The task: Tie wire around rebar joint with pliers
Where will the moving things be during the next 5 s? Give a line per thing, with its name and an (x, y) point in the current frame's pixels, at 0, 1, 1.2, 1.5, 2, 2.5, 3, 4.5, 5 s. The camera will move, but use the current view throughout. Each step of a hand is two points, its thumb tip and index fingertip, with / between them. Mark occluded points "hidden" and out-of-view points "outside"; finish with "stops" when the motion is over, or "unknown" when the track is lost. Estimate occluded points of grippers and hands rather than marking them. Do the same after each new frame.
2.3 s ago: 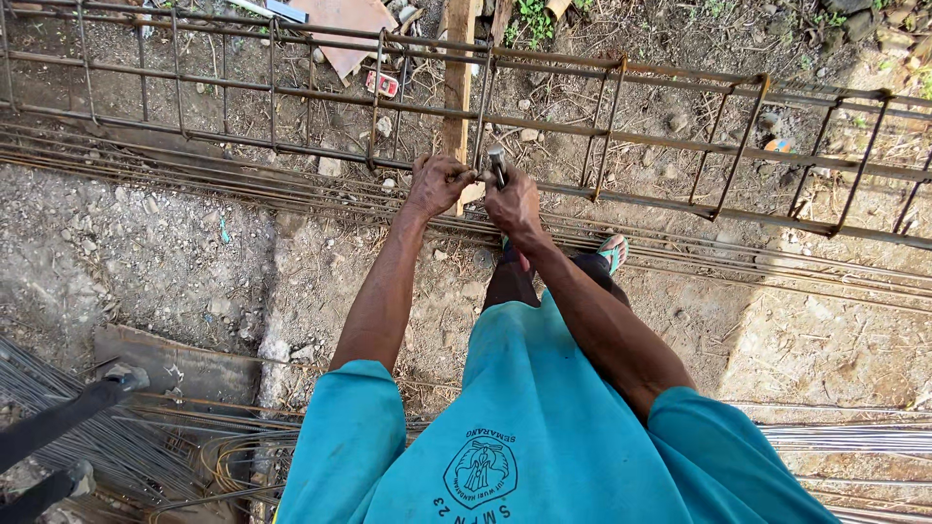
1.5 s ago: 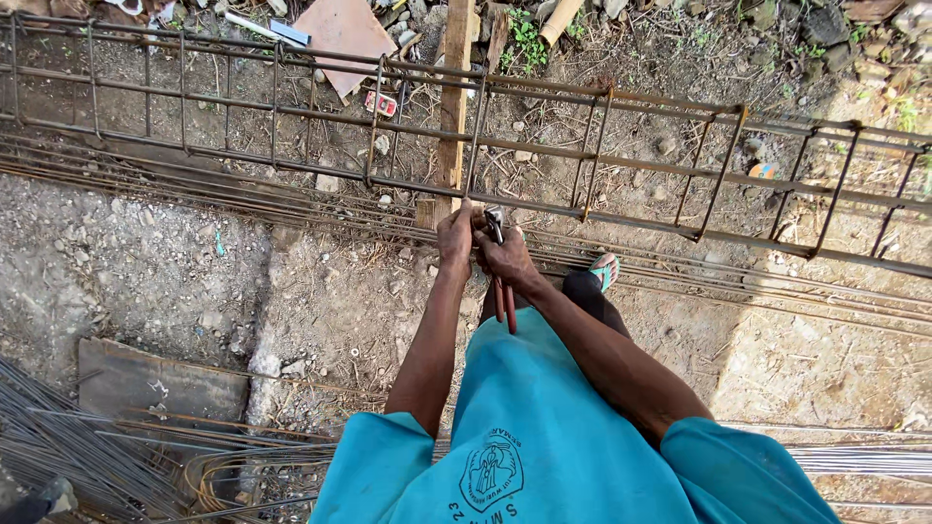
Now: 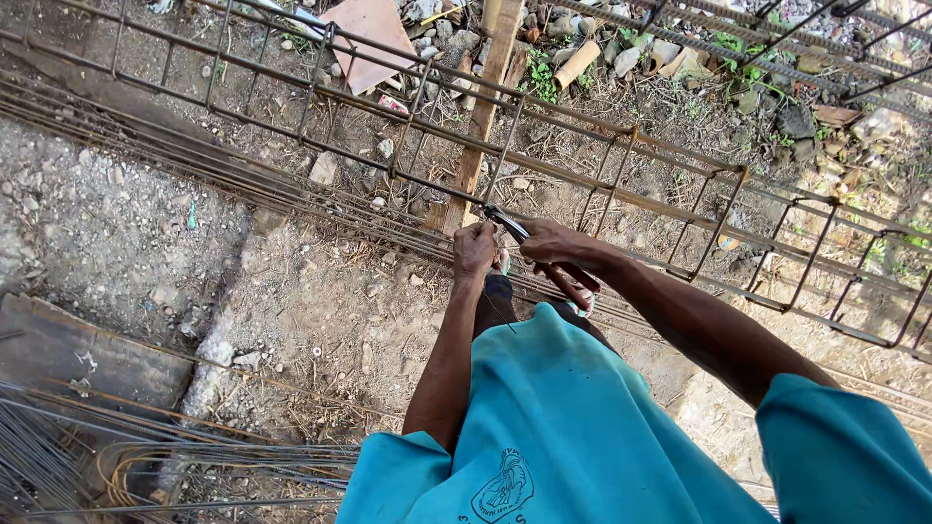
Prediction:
red-handled pliers: (533, 245) (540, 238) (554, 219) (555, 221) (550, 229) (559, 218) (557, 220) (566, 208) (588, 244)
left hand: (488, 228)/(498, 238) (548, 228)/(539, 219) (558, 227)/(543, 206) (557, 223)/(548, 207) (558, 226)/(550, 219) (567, 223)/(557, 210) (561, 230)/(556, 208) (567, 200)/(556, 193) (577, 248)/(579, 237)
right hand: (532, 255)/(514, 218) (553, 246)/(563, 247) (584, 219)/(588, 203) (575, 248)/(580, 215) (549, 238)/(573, 248) (580, 242)/(592, 221) (562, 257)/(583, 220) (592, 232)/(609, 209) (624, 257)/(632, 254)

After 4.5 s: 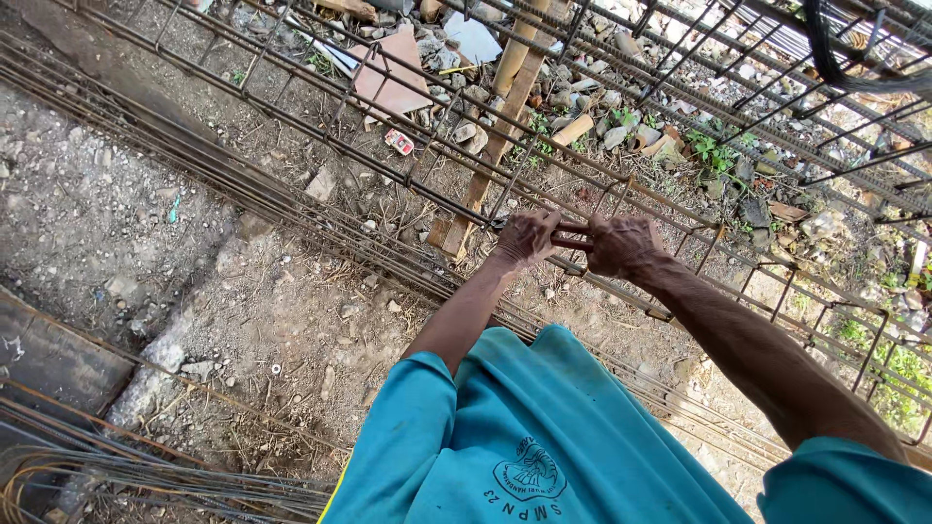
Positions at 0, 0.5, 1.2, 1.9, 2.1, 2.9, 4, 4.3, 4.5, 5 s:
red-handled pliers: (565, 234) (582, 269) (672, 388) (799, 394) (830, 400) (772, 419) (798, 362) (781, 335) (754, 308) (736, 291)
short piece of tie wire: hidden hidden hidden hidden hidden (720, 381) (709, 225) (692, 234) (694, 229) (722, 229)
left hand: (565, 229)/(556, 221) (572, 271)/(574, 262) (657, 379)/(673, 364) (639, 350)/(634, 352) (681, 376)/(680, 373) (705, 370)/(707, 381) (714, 228)/(693, 226) (687, 232)/(676, 232) (684, 226)/(677, 225) (735, 227)/(722, 180)
right hand: (588, 256)/(605, 238) (615, 283)/(621, 282) (683, 412)/(675, 417) (770, 432)/(788, 407) (803, 407)/(796, 400) (744, 411)/(740, 380) (787, 319)/(778, 317) (778, 298)/(765, 295) (750, 278)/(738, 276) (730, 258)/(718, 258)

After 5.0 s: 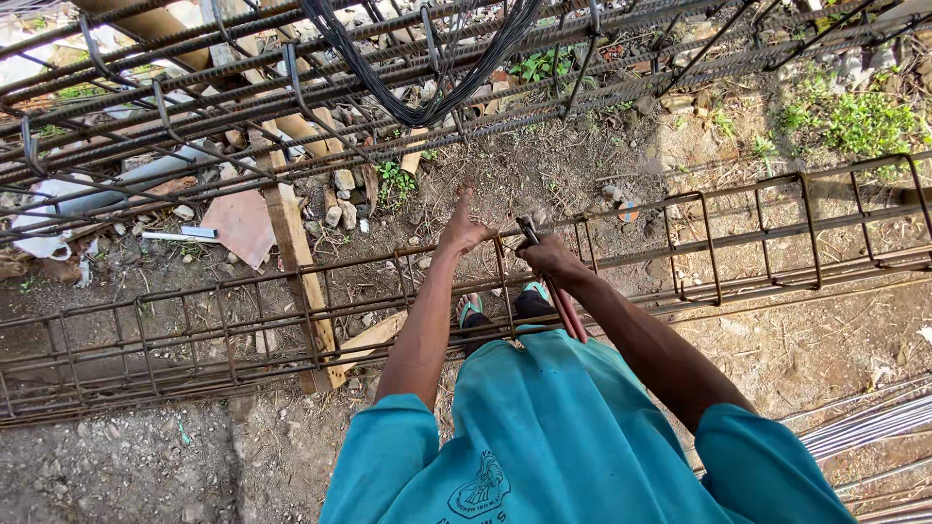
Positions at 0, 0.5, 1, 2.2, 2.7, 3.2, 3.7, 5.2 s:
red-handled pliers: (550, 277) (539, 275) (541, 278) (525, 271) (525, 273) (526, 268) (529, 267) (533, 262)
left hand: (500, 236)/(470, 194) (474, 216)/(472, 213) (465, 211)/(468, 213) (497, 229)/(498, 228) (504, 226)/(503, 219) (501, 234)/(494, 228) (509, 239)/(506, 232) (474, 229)/(471, 237)
right hand: (523, 255)/(521, 254) (518, 255)/(516, 252) (514, 253)/(515, 256) (502, 242)/(504, 242) (503, 242)/(505, 246) (501, 241)/(502, 248) (504, 241)/(506, 249) (509, 236)/(509, 243)

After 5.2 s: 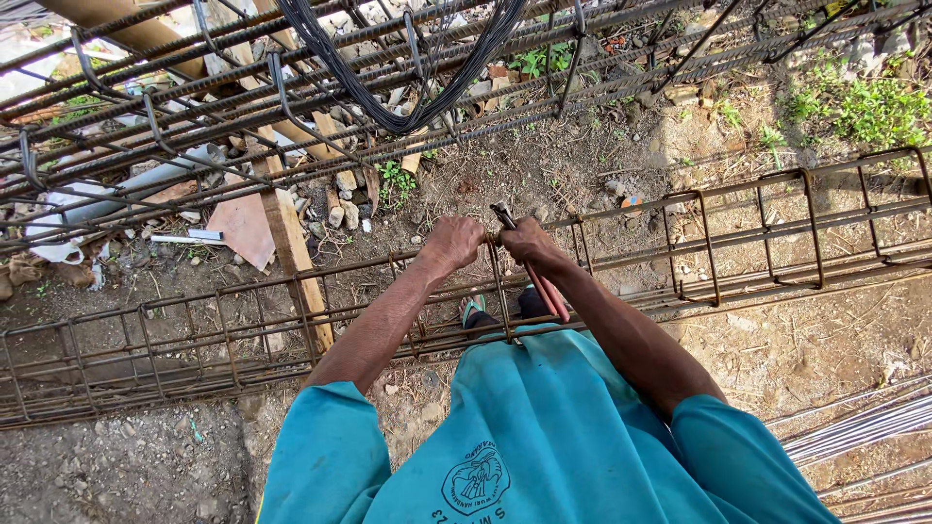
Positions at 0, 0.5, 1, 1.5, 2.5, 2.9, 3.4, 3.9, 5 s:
red-handled pliers: (532, 265) (531, 262) (530, 260) (535, 264) (516, 204) (515, 248) (563, 223) (533, 200) (548, 223)
left hand: (471, 232)/(469, 241) (483, 236)/(480, 242) (487, 234)/(485, 244) (487, 241)/(488, 245) (490, 245)/(487, 242) (488, 244)/(487, 245) (484, 223)/(486, 233) (483, 225)/(483, 230) (554, 232)/(547, 215)
right hand: (507, 239)/(507, 245) (507, 242)/(507, 244) (500, 242)/(499, 242) (501, 245)/(501, 245) (501, 220)/(511, 213) (482, 234)/(487, 233) (579, 232)/(550, 211) (543, 208)/(533, 204) (567, 237)/(562, 209)

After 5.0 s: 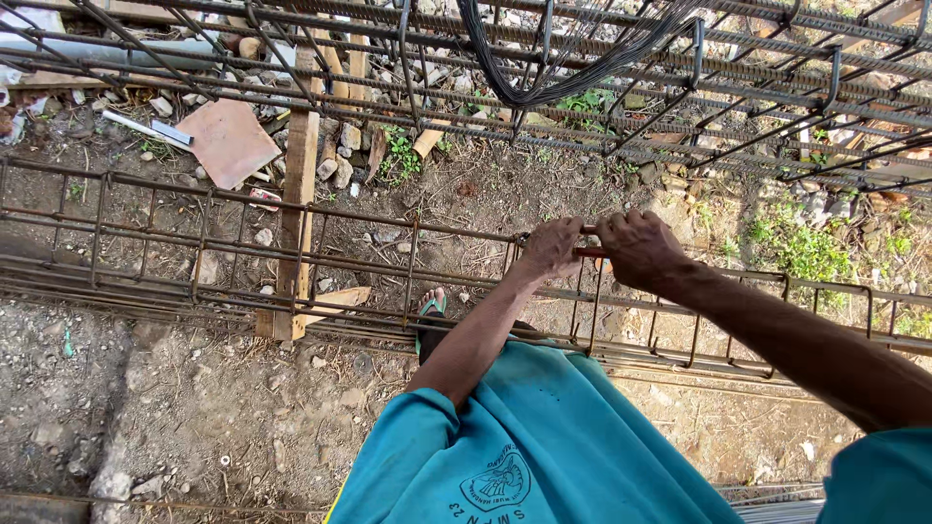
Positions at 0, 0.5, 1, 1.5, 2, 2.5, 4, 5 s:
red-handled pliers: (585, 240) (578, 263) (582, 265) (588, 247) (592, 249) (589, 244) (583, 326) (621, 223)
left hand: (582, 251)/(581, 234) (591, 275)/(600, 263) (592, 284)/(601, 261) (614, 266)/(599, 246) (596, 257)/(597, 230) (588, 250)/(593, 228) (463, 299)/(462, 290) (512, 281)/(496, 295)
right hand: (607, 258)/(609, 231) (590, 292)/(589, 295) (596, 290)/(593, 296) (598, 267)/(610, 240) (603, 228)/(620, 270) (623, 249)/(617, 223) (573, 370)/(578, 366) (592, 220)/(583, 231)

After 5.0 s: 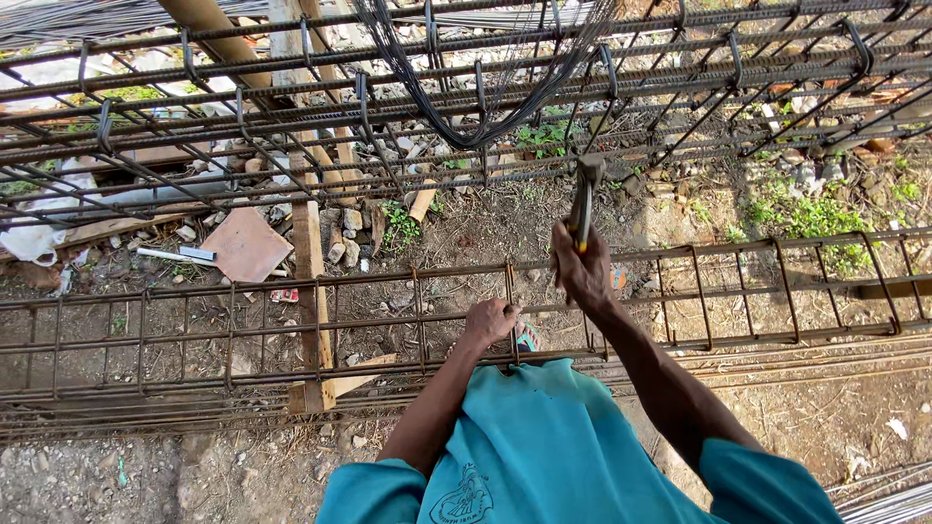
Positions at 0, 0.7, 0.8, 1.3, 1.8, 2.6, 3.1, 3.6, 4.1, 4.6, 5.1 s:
red-handled pliers: (582, 221) (530, 110) (530, 102) (541, 93) (604, 110) (797, 153) (713, 231) (644, 295) (585, 350) (652, 479) outside
long strand of tie wire: hidden hidden hidden hidden hidden hidden hidden hidden (550, 286) (593, 421) (596, 446)
left hand: (516, 307)/(504, 324) (474, 171)/(465, 153) (474, 151)/(463, 130) (481, 152)/(476, 137) (478, 146)/(479, 137) (473, 147)/(478, 130) (468, 153)/(483, 128) (549, 205)/(550, 186) (511, 233)/(550, 223) (519, 286)/(530, 275) (451, 300)/(461, 293)
right hand: (556, 224)/(554, 237) (507, 102)/(505, 109) (506, 95)/(505, 106) (520, 87)/(519, 92) (581, 97)/(575, 112) (754, 137)/(757, 145) unknown

